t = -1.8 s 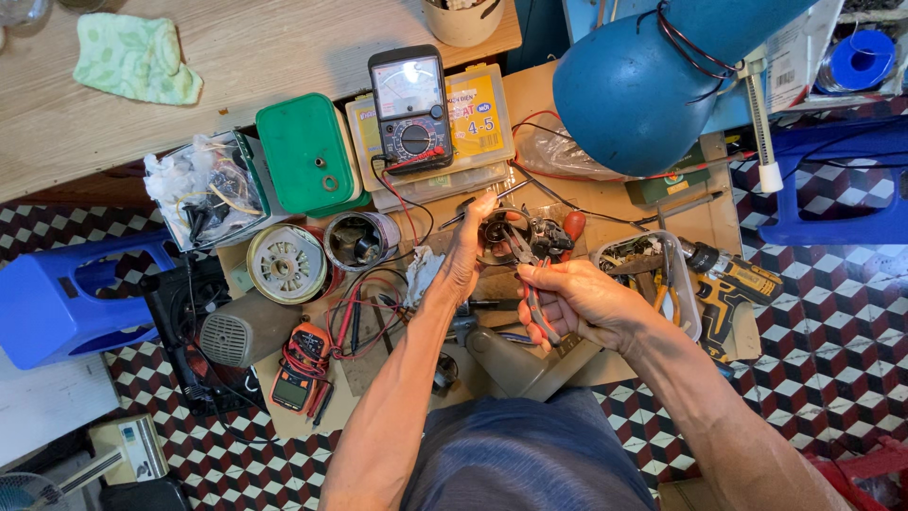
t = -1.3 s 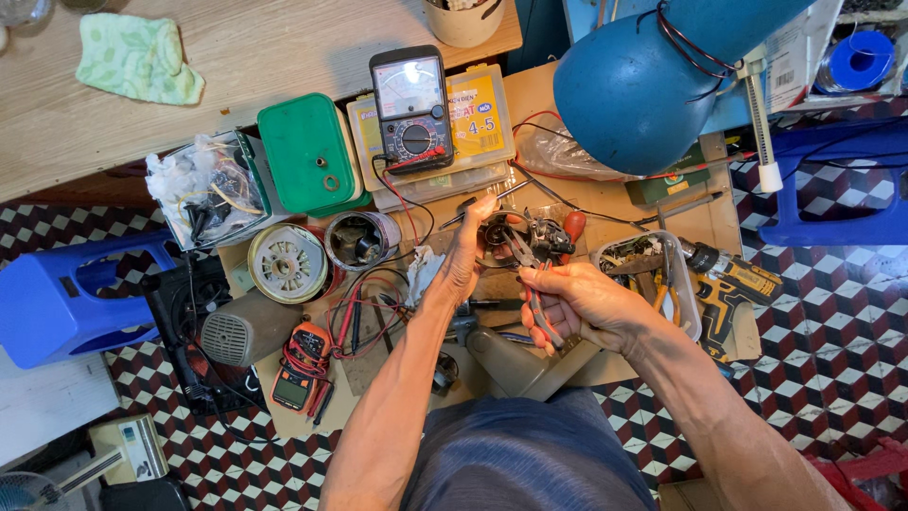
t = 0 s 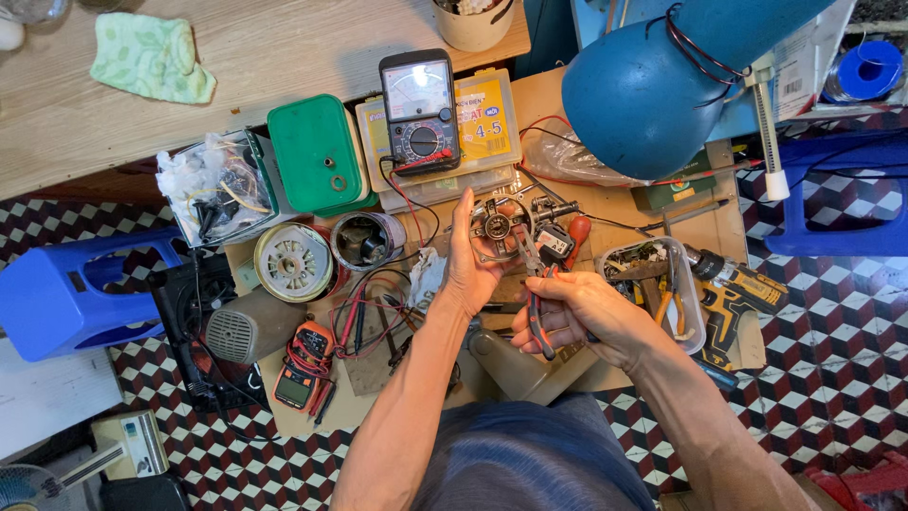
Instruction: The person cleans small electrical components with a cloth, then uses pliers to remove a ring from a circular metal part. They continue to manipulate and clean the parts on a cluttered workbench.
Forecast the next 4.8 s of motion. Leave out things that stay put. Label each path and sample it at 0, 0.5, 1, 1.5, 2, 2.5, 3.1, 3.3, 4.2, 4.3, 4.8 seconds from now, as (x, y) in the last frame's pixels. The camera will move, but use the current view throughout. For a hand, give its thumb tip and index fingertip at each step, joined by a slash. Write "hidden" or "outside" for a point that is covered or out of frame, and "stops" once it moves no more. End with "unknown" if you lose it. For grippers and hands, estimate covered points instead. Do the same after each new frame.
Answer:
red and black needle-nose pliers: (538, 287) (548, 287) (536, 282) (533, 275) (532, 275) (539, 281) (539, 314) (525, 320) (518, 324) stops
circular metal motor end housing: (499, 227) (505, 220) (503, 224) (508, 225) (507, 225) (509, 229) (512, 262) (498, 273) (490, 276) stops
left hand: (463, 193)/(510, 206) (468, 205)/(503, 201) (467, 213)/(501, 197) (475, 215)/(506, 200) (483, 214)/(504, 196) (493, 221)/(509, 203) (509, 281)/(515, 241) (491, 288)/(497, 250) (490, 287)/(489, 252) (489, 286)/(494, 253) (491, 282)/(488, 247)
right hand: (535, 277)/(525, 301) (546, 280)/(535, 302) (528, 287)/(528, 313) (525, 280)/(525, 306) (524, 277)/(528, 305) (529, 282)/(529, 304) (530, 312)/(530, 338) (521, 320)/(521, 349) (517, 312)/(515, 340) (517, 311)/(511, 338) (517, 308)/(507, 334)

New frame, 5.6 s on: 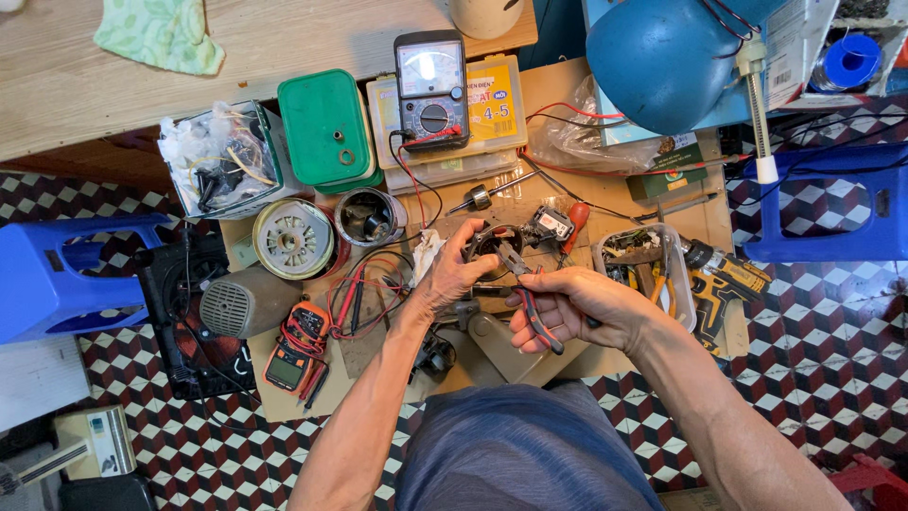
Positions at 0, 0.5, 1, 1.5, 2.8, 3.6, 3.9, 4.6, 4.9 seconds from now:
red and black needle-nose pliers: (525, 285) (525, 274) (532, 265) (535, 264) (537, 253) (542, 247) (535, 248) (527, 248) (525, 245)
circular metal motor end housing: (494, 250) (499, 238) (503, 228) (505, 227) (515, 198) (495, 200) (500, 202) stops
left hand: (497, 260)/(492, 229) (499, 247)/(495, 219) (503, 239)/(504, 209) (506, 235)/(506, 205) (488, 181)/(510, 176) (451, 165)/(493, 183) (466, 167)/(500, 180) stops
right hand: (530, 274)/(516, 302) (527, 263)/(509, 286) (533, 255)/(516, 280) (539, 254)/(520, 276) (544, 233)/(517, 251) (542, 248)/(533, 266) (533, 245)/(525, 263) (532, 234)/(519, 253) (529, 231)/(517, 249)

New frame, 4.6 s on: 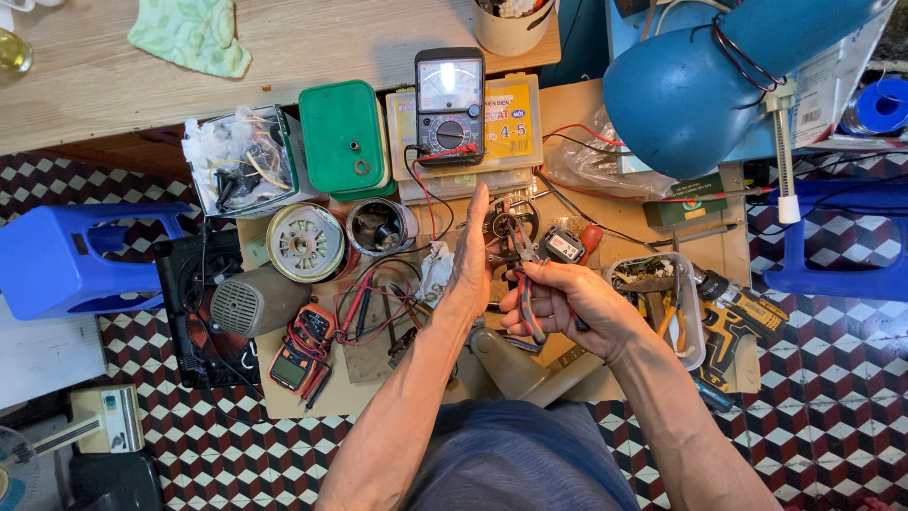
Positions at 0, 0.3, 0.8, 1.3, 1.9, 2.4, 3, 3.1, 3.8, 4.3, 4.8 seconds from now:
red and black needle-nose pliers: (528, 277) (526, 273) (511, 271) (513, 276) (521, 265) (523, 261) (524, 262) (523, 262) (524, 262) (522, 259) (524, 268)
left hand: (477, 193)/(510, 202) (478, 193)/(507, 199) (477, 192)/(489, 195) (471, 186)/(503, 219) (491, 179)/(508, 198) (491, 168)/(517, 194) (491, 171)/(516, 201) (491, 172)/(516, 202) (488, 172)/(515, 203) (491, 173)/(519, 203) (484, 174)/(524, 197)
right hand: (534, 263)/(520, 281) (531, 260)/(518, 276) (515, 253)/(497, 272) (516, 261)/(500, 281) (517, 257)/(506, 269) (514, 253)/(508, 263) (515, 255)/(510, 266) (515, 255)/(510, 266) (513, 256)/(510, 270) (517, 253)/(508, 266) (520, 260)/(499, 270)

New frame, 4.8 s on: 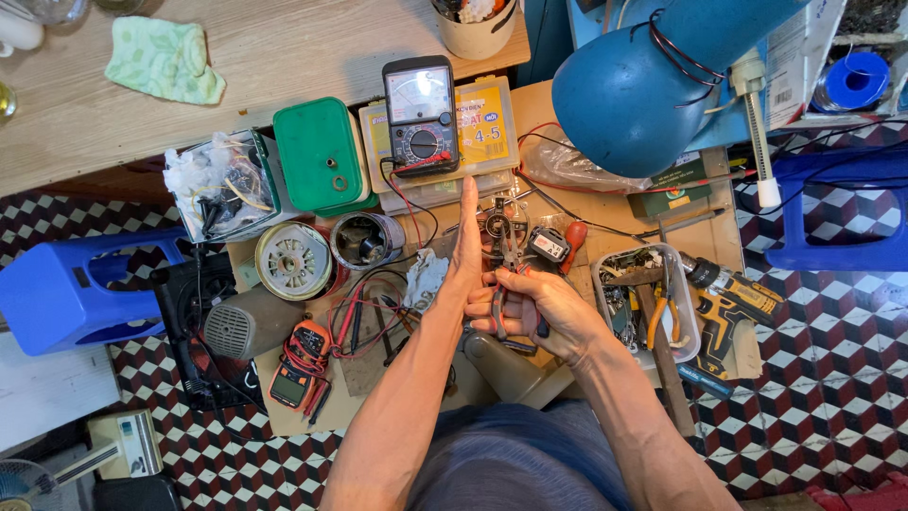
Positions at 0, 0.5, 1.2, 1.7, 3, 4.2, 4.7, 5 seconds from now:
red and black needle-nose pliers: (509, 277) (509, 277) (515, 275) (515, 282) (519, 251) (640, 395) (613, 353) (604, 315)
circular metal motor end housing: (501, 229) (502, 231) (504, 235) (493, 238) (493, 258) (470, 256) (483, 257) (483, 257)
small metal bearing ring: hidden hidden hidden hidden hidden (596, 372) (570, 333) (561, 305)
left hand: (464, 185)/(507, 203) (468, 186)/(505, 199) (484, 191)/(494, 214) (466, 193)/(494, 209) (471, 216)/(494, 219) (445, 243)/(473, 253) (460, 245)/(456, 247) (517, 289)/(530, 286)
right hand: (505, 270)/(485, 281) (509, 270)/(489, 280) (513, 264)/(497, 280) (517, 268)/(502, 289) (511, 264)/(521, 261) (614, 383)/(612, 382) (588, 342)/(588, 344) (580, 307)/(575, 316)

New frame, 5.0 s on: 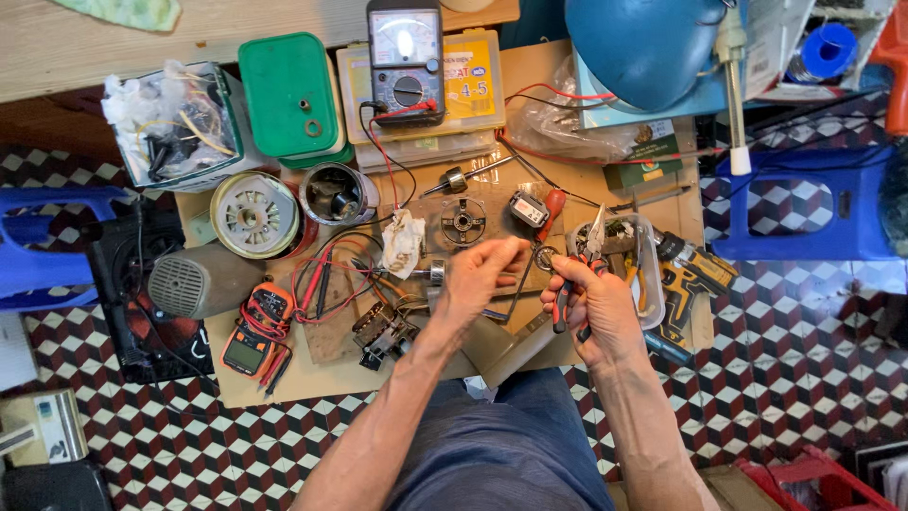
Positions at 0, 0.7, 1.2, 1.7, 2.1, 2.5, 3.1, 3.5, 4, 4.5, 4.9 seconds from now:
red and black needle-nose pliers: (587, 267) (606, 211) (608, 213) (604, 224) (605, 238) (576, 278) (538, 312) (527, 325) (518, 322) (527, 303) (532, 266)
small metal bearing ring: (546, 258) (557, 211) (562, 214) (553, 225) (567, 240) (535, 284) (501, 321) (491, 331) (479, 324) (450, 312) (428, 317)
left hand: (503, 243)/(514, 244) (542, 214)/(552, 219) (548, 225)/(555, 217) (540, 234)/(547, 225) (550, 259)/(551, 237) (523, 293)/(526, 279) (483, 322)/(499, 315) (473, 326)/(488, 318) (454, 316)/(478, 326) (441, 319)/(448, 311) (422, 335)/(414, 324)
right hand: (565, 259)/(559, 269) (583, 211)/(576, 219) (584, 214)/(569, 203) (573, 231)/(569, 236) (576, 242)/(566, 241) (554, 290)/(549, 290) (516, 318)/(516, 323) (505, 328)/(505, 334) (496, 322)/(496, 329) (512, 306)/(521, 325) (527, 275)/(544, 263)

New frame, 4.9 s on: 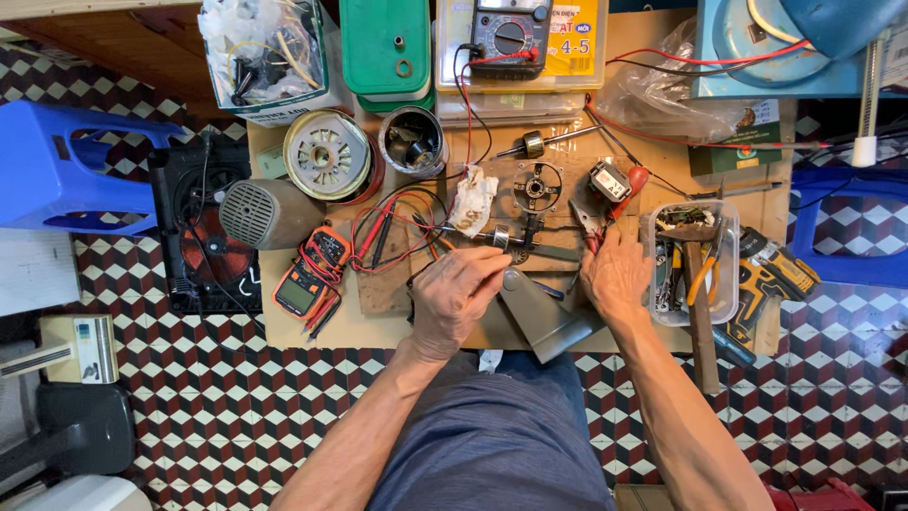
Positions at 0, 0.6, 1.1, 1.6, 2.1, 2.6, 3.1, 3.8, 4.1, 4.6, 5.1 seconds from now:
small metal bearing ring: (516, 253) (549, 235) (565, 244) (562, 226) (528, 223) (526, 233) (527, 237) (529, 243) (530, 242) (506, 234) (534, 218)
stained white cleaning cloth: (472, 200) (472, 200) (471, 186) (464, 181) (517, 196) (514, 203) (506, 211) (511, 219) (511, 225) (487, 214) (472, 197)
left hand: (503, 272)/(503, 256) (526, 250)/(532, 227) (484, 209)/(473, 194) (460, 181)/(455, 183) (518, 220)/(516, 206) (506, 222)/(517, 229) (513, 235)/(528, 241) (515, 235)/(527, 233) (506, 238)/(525, 237) (497, 234)/(506, 234) (466, 201)/(460, 210)
right hand: (587, 246)/(605, 237) (564, 242)/(556, 243) (582, 247)/(573, 249) (574, 229)/(565, 232) (534, 222)/(524, 226) (539, 232)/(532, 236) (524, 252)/(529, 245) (541, 238)/(541, 231) (546, 237)/(549, 229) (518, 240)/(517, 226) (550, 220)/(551, 219)

